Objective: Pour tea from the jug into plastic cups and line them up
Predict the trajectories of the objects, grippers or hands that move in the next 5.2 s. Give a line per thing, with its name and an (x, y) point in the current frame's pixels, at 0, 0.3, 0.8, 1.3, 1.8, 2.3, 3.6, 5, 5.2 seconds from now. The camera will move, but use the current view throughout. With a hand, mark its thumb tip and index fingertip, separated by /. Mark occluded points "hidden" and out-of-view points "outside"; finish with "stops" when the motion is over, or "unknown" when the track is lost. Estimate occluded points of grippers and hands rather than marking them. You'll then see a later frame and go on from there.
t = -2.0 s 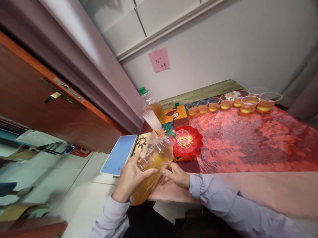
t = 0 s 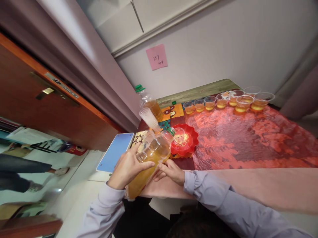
left hand: (154, 161)/(145, 144) (154, 161)/(146, 147) (153, 161)/(145, 147) (153, 161)/(145, 146) (153, 161)/(145, 145) (153, 161)/(145, 146) (153, 161)/(145, 146) (150, 168)/(131, 151) (147, 169)/(128, 154)
right hand: (157, 165)/(151, 167) (157, 165)/(151, 168) (158, 165)/(151, 170) (158, 165)/(151, 169) (158, 165)/(151, 169) (157, 165)/(151, 169) (158, 165)/(151, 170) (155, 170)/(156, 155) (157, 174)/(158, 160)

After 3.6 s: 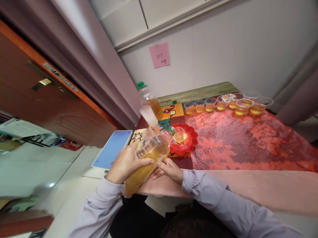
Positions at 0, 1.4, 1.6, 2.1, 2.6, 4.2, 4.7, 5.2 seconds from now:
open clear tea jug with green handle: (148, 159) (145, 157) (144, 158) (142, 158) (140, 160) stops
clear plastic cup: (178, 136) (178, 136) (178, 136) (177, 135) (178, 134) (223, 108) (227, 110) (227, 110)
left hand: (152, 159)/(145, 143) (148, 166)/(130, 147) (145, 167)/(127, 151) (144, 169)/(124, 155) (143, 168)/(123, 154) (140, 169)/(120, 157) stops
right hand: (157, 163)/(149, 168) (154, 167)/(155, 153) (156, 172)/(156, 158) (176, 139)/(181, 125) (172, 139)/(176, 128) (201, 108)/(205, 104) (147, 140)/(147, 138) (147, 139)/(148, 138)

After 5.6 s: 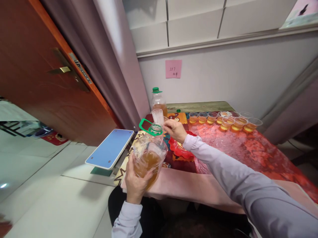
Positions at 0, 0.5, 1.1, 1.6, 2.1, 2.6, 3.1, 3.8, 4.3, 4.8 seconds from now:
open clear tea jug with green handle: (149, 157) (151, 157) (151, 156) (152, 155) (155, 154) (157, 159) (158, 159) (158, 159) (159, 157) (160, 157)
clear plastic cup: (166, 129) (184, 138) stops
left hand: (152, 167)/(132, 153) (154, 165)/(134, 150) (155, 164)/(134, 150) (155, 164)/(135, 149) (159, 163)/(140, 146) (160, 162)/(148, 143) (162, 161)/(150, 141) (164, 158)/(156, 141) (164, 158)/(156, 140) (165, 157)/(159, 139)
right hand: (164, 128)/(163, 129) (186, 139)/(186, 141) (188, 143)/(191, 132) (188, 139)/(196, 129) (159, 174)/(159, 158) (162, 174)/(159, 168) (161, 175)/(157, 173) (161, 172)/(157, 173) (162, 172)/(157, 172) (162, 170)/(157, 172)

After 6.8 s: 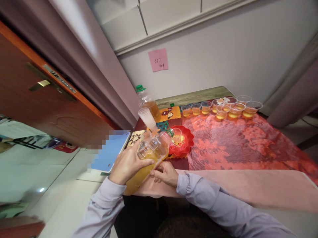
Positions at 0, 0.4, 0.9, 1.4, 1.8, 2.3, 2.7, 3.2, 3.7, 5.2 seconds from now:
open clear tea jug with green handle: (147, 159) (147, 159) (147, 159) (147, 159) (147, 159) (147, 159) (147, 158) (147, 158) (147, 156) (135, 164)
clear plastic cup: (176, 136) (176, 136) (176, 136) (176, 136) (176, 136) (176, 136) (176, 136) (176, 136) (176, 136) (182, 117)
left hand: (151, 159)/(146, 141) (151, 159)/(146, 142) (151, 159)/(145, 139) (151, 159)/(145, 141) (151, 159)/(146, 141) (151, 159)/(145, 139) (151, 158)/(145, 140) (151, 158)/(143, 140) (149, 160)/(136, 141) (137, 172)/(120, 160)
right hand: (149, 174)/(150, 174) (149, 175)/(150, 174) (149, 174)/(150, 175) (148, 174)/(150, 175) (149, 175)/(150, 175) (149, 173)/(150, 174) (149, 173)/(151, 175) (149, 172)/(151, 175) (150, 171)/(153, 167) (179, 121)/(186, 116)

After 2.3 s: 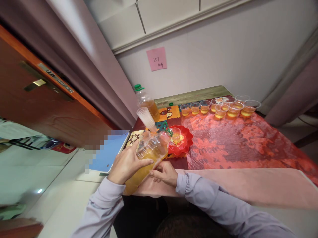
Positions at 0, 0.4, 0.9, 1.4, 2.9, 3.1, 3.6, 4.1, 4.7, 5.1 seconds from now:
open clear tea jug with green handle: (146, 159) (146, 158) (146, 158) (146, 156) (134, 164) stops
clear plastic cup: (175, 136) (175, 136) (175, 136) (175, 136) (181, 117) (200, 111) (206, 112) (206, 112) (202, 114) (202, 114)
left hand: (150, 159)/(144, 139) (150, 158)/(144, 140) (150, 158)/(142, 140) (148, 160)/(135, 141) (136, 172)/(119, 160) (136, 172)/(119, 161) (135, 173)/(118, 162) (135, 174)/(118, 163) (136, 176)/(118, 164) (136, 176)/(118, 164)
right hand: (148, 173)/(149, 174) (148, 173)/(150, 175) (148, 172)/(150, 175) (149, 171)/(152, 167) (178, 121)/(185, 116) (194, 112)/(202, 108) (202, 112)/(209, 110) (198, 110)/(205, 104) (145, 142)/(146, 142) (144, 142)/(145, 141)

